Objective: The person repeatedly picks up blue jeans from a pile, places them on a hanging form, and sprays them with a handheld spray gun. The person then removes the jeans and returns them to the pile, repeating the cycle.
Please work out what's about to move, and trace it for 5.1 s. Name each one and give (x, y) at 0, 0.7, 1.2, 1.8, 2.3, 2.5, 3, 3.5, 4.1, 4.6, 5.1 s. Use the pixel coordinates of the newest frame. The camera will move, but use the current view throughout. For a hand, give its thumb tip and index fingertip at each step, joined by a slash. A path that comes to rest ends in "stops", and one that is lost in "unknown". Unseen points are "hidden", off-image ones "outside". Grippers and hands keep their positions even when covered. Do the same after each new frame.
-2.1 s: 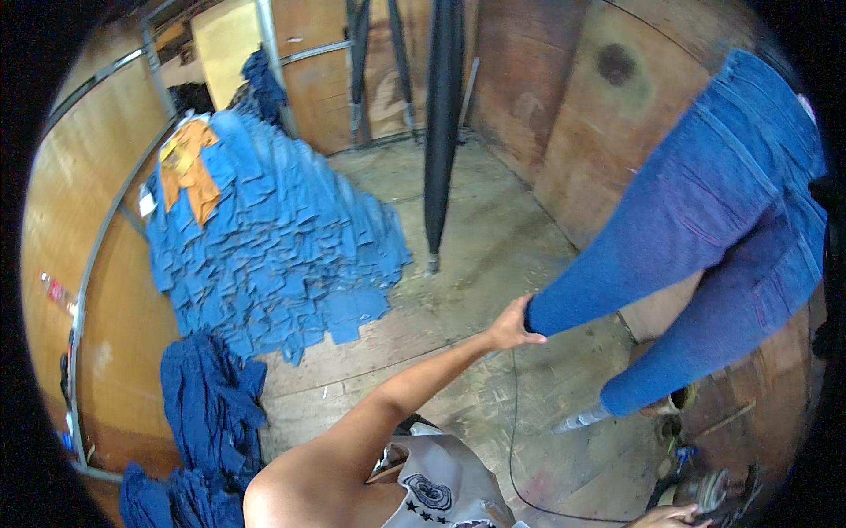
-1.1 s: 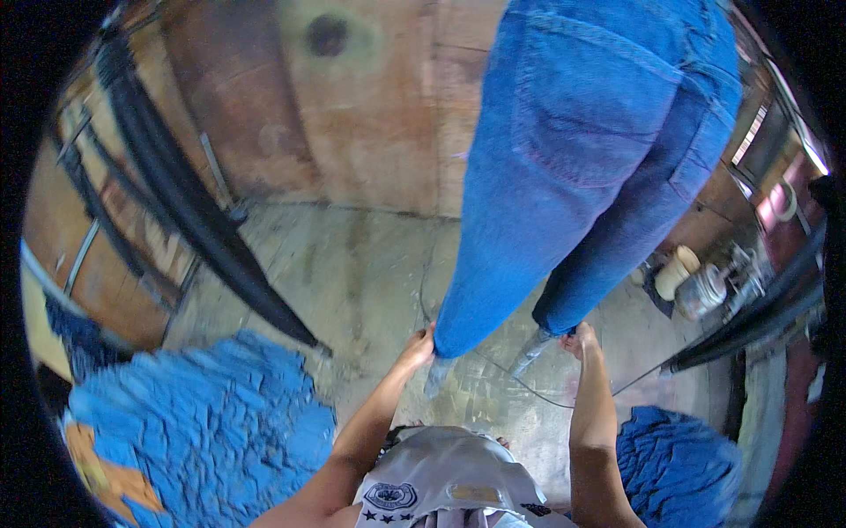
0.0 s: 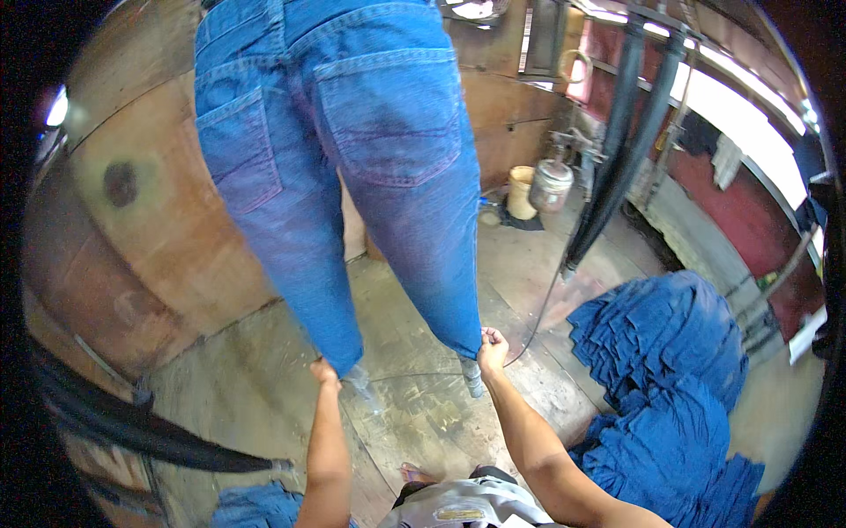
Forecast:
blue jeans with purple sprayed patches: (337, 172) (410, 204) (380, 233) (410, 251) (464, 266) (505, 310) (426, 476) outside (758, 423) (678, 333) (678, 333)
left hand: (324, 349)/(330, 354) (307, 354)/(320, 364) (325, 371)/(338, 379) (340, 388)/(351, 398) (384, 423)/(392, 433) (398, 447)/(405, 453) outside outside (716, 425)/(708, 410) (572, 492)/(558, 491) outside
right hand: (482, 331)/(479, 330) (457, 299)/(451, 298) (457, 307)/(452, 308) (509, 356)/(506, 357) (519, 413)/(514, 411) (515, 422)/(510, 420) (477, 519)/(479, 521) outside unknown

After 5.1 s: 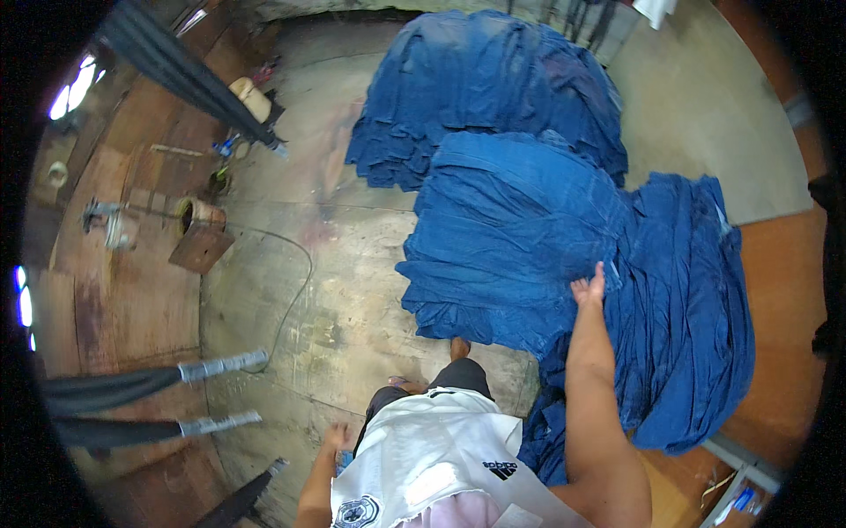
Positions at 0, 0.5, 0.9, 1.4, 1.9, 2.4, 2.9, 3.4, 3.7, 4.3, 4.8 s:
plain blue jeans: (516, 238) (514, 233) (328, 368) (337, 390) (307, 380) (283, 349) (310, 291) (309, 368) (259, 413) (229, 329) (115, 315)
left hand: (350, 427)/(347, 427) (371, 370)/(370, 361) (296, 370)/(267, 350) (301, 417)/(310, 404) (278, 407)/(283, 414) (275, 390)/(279, 388) (269, 293)/(283, 299) (292, 415)/(296, 410) (237, 446)/(246, 444) (179, 375)/(183, 369) (72, 378)/(74, 372)
right hand: (599, 264)/(586, 273) (561, 247)/(568, 249) (387, 421)/(369, 419) (339, 373)/(354, 372) (314, 343)/(313, 331) (263, 342)/(265, 343) (290, 243)/(292, 247) (278, 347)/(276, 344) (220, 386)/(225, 386) (180, 295)/(188, 299) (52, 300)/(61, 294)

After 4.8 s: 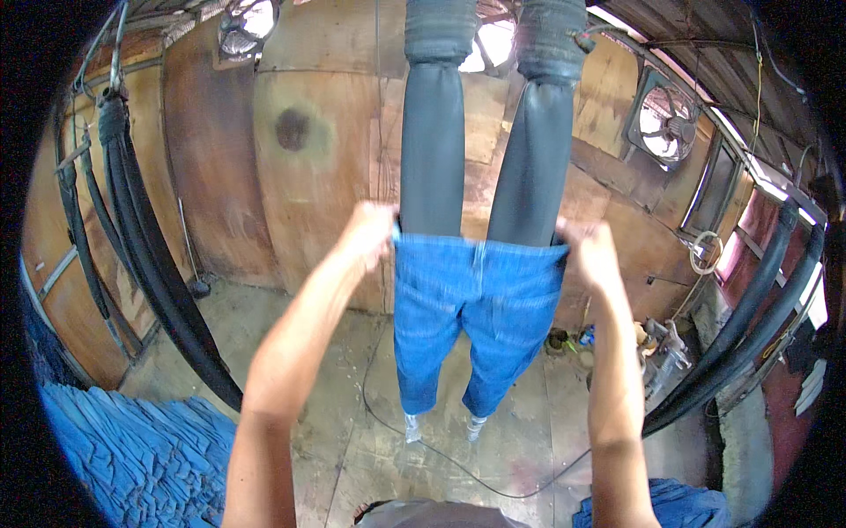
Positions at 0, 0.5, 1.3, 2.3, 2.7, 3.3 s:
plain blue jeans: (469, 304) (431, 256) (478, 255) (459, 248) (469, 251) (465, 255)
left hand: (392, 209)/(403, 219) (398, 163)/(383, 157) (401, 128)/(440, 141) (402, 136)/(429, 156) (407, 142)/(432, 163) (394, 110)/(425, 129)
right hand: (558, 225)/(567, 258) (553, 169)/(555, 178) (577, 145)/(551, 153) (583, 137)/(555, 147) (588, 143)/(561, 155) (591, 142)/(566, 130)

